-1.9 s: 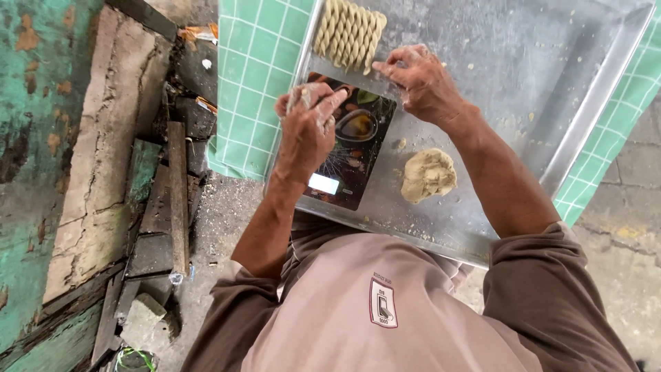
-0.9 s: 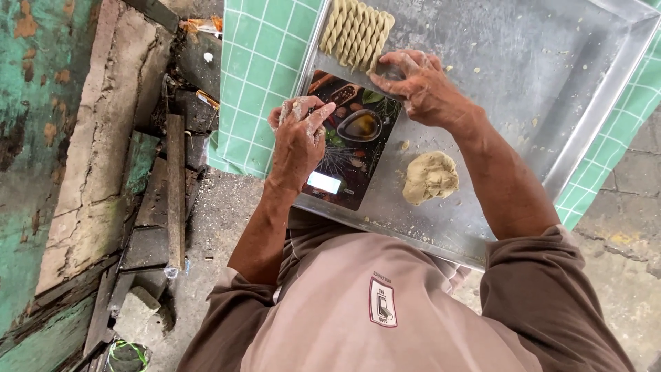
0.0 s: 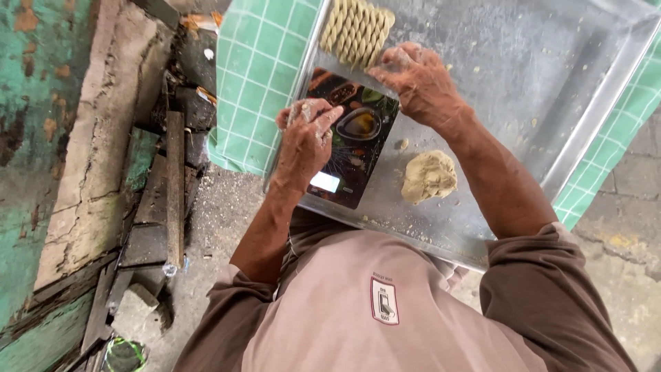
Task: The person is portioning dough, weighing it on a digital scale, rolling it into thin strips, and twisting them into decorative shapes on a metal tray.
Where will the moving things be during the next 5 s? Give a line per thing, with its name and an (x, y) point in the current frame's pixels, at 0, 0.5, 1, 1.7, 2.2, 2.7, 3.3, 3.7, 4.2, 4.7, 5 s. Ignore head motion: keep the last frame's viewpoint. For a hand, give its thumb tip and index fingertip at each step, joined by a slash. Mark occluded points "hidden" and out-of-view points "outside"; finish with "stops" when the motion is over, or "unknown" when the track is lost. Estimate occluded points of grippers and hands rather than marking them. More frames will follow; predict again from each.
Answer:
small dough piece: hidden hidden hidden hidden hidden hidden hidden (463, 181) (466, 198) (452, 191) (448, 184)
left hand: (325, 123)/(339, 109) (315, 140)/(326, 117) (312, 139)/(326, 119) (317, 142)/(331, 121) (331, 136)/(348, 124) (407, 209)/(412, 202) (425, 201)/(432, 187) (418, 200)/(423, 187) (433, 202)/(449, 191) (446, 197)/(453, 176) (449, 187)/(450, 172)
right hand: (392, 88)/(371, 70) (400, 90)/(405, 95) (399, 86)/(366, 74) (425, 84)/(426, 83) (448, 117)/(451, 116) (439, 185)/(446, 171) (460, 182)/(456, 174) (466, 185)/(470, 175) (466, 193)/(470, 187) (456, 184)/(460, 180) (448, 187)/(456, 175)

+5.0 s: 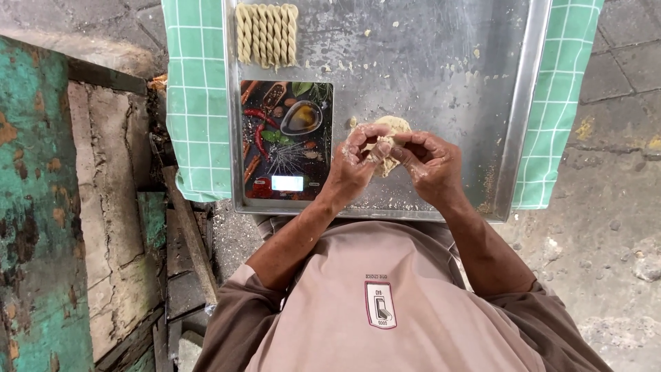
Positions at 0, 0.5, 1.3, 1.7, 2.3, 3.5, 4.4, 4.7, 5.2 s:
small dough piece: (385, 146) (345, 132) (288, 107) (288, 107) (288, 107) (381, 156) (341, 162) (337, 158) (339, 154)
left hand: (391, 148)/(392, 133) (347, 134)/(347, 124) (204, 134)/(192, 92) (217, 133)/(209, 94) (259, 112)/(245, 89) (385, 159)/(388, 146) (334, 158)/(342, 158) (331, 153)/(338, 148) (343, 159)/(342, 139)
right hand: (394, 148)/(399, 134) (415, 132)/(413, 128) (453, 117)/(443, 111) (448, 115)/(436, 112) (450, 113)/(438, 109) (387, 158)/(388, 147) (394, 12)/outside (393, 117)/(385, 119) (425, 138)/(425, 134)

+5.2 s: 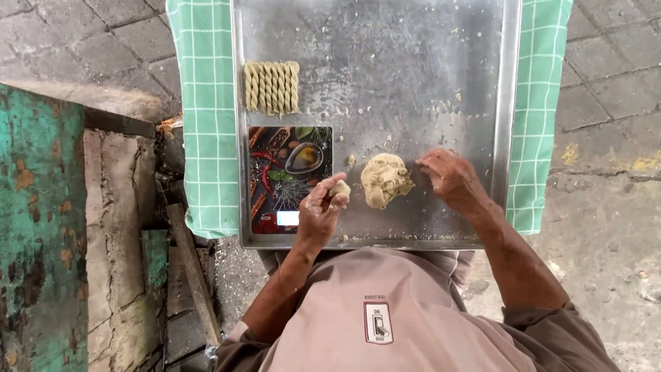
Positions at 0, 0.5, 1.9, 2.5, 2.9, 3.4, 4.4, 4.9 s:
small dough piece: (340, 190) (343, 195) (371, 218) (376, 199) (381, 204) (377, 200) (373, 194) (375, 193)
left hand: (344, 195)/(342, 177) (341, 192)/(347, 184) (376, 212)/(370, 208) (380, 206)/(373, 197) (377, 207)/(376, 206) (381, 201)/(378, 201) (373, 194)/(376, 191) (373, 198)/(374, 191)
right hand: (418, 172)/(418, 168) (353, 153)/(348, 127) (374, 227)/(374, 212) (379, 204)/(377, 189) (380, 211)/(386, 194) (378, 209)/(381, 196) (381, 197)/(380, 188) (375, 187)/(376, 177)

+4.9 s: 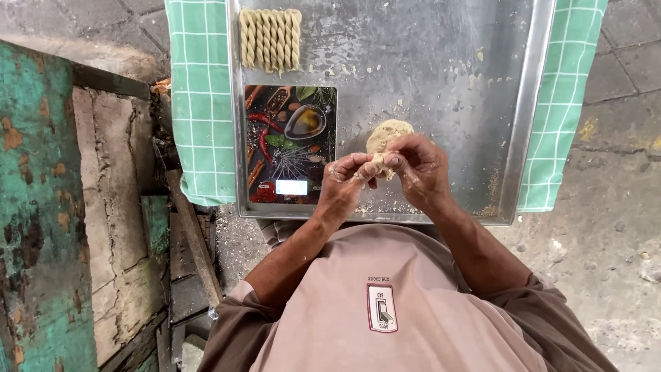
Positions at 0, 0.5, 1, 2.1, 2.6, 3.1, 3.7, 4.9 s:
small dough piece: (381, 162) (386, 163) (396, 158) (392, 159) (399, 163) (398, 158) (393, 165) hidden
left hand: (378, 167)/(379, 160) (382, 163)/(385, 164) (394, 164)/(391, 151) (387, 158)/(387, 153) (396, 162)/(396, 167) (392, 160)/(396, 159) (397, 171)/(386, 164) (260, 112)/(225, 93)
right hand: (381, 156)/(383, 145) (387, 169)/(391, 155) (401, 153)/(398, 149) (390, 171)/(389, 143) (401, 172)/(393, 154) (392, 167)/(391, 171) (391, 171)/(391, 158) (429, 36)/outside

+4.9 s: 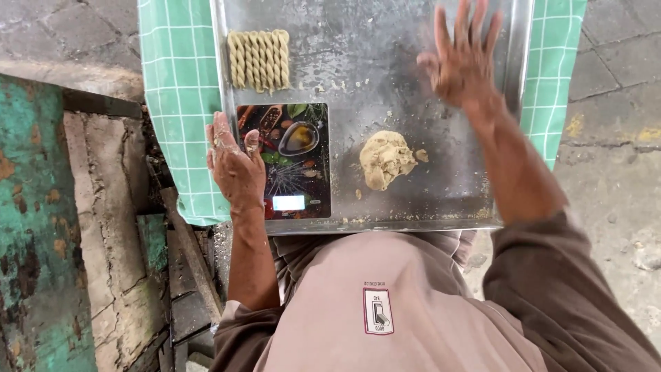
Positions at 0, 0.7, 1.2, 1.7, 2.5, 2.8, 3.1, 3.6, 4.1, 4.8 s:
small dough piece: hidden (454, 72) (452, 67) (451, 62) (439, 89) (441, 104) (422, 133) (408, 148) (392, 162) (407, 166)
left hand: (255, 133)/(219, 115) (250, 133)/(220, 117) (252, 130)/(223, 114) (250, 133)/(222, 115) (249, 139)/(220, 120) (252, 135)/(227, 112) (384, 162)/(385, 142) (399, 157)/(403, 142) (402, 171)/(403, 159) (409, 164)/(406, 163)
right hand: (417, 54)/(438, 3) (432, 14)/outside (422, 139)/(437, 104) (430, 14)/(425, 2) (448, 49)/(456, 19) (451, 104)/(448, 101) (429, 129)/(427, 129) (417, 148)/(415, 136) (402, 167)/(400, 147) (409, 167)/(408, 159)

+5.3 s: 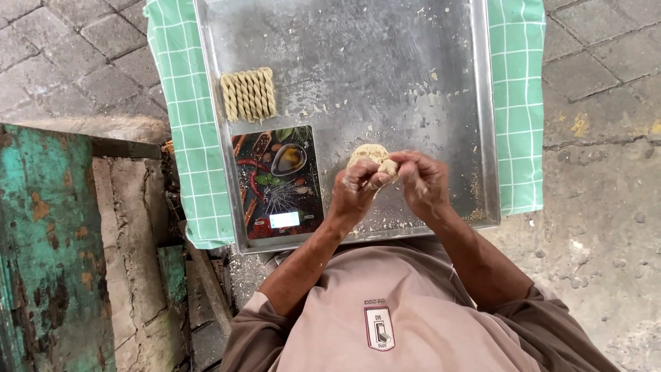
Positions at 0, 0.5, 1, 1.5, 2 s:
left hand: (386, 172)/(381, 172) (386, 178)/(376, 174) (332, 168)/(328, 159) (244, 152)/(214, 148) (231, 153)/(216, 147)
right hand: (395, 170)/(391, 156) (391, 163)/(386, 166) (425, 149)/(419, 148) (394, 107)/(409, 64) (425, 138)/(418, 110)

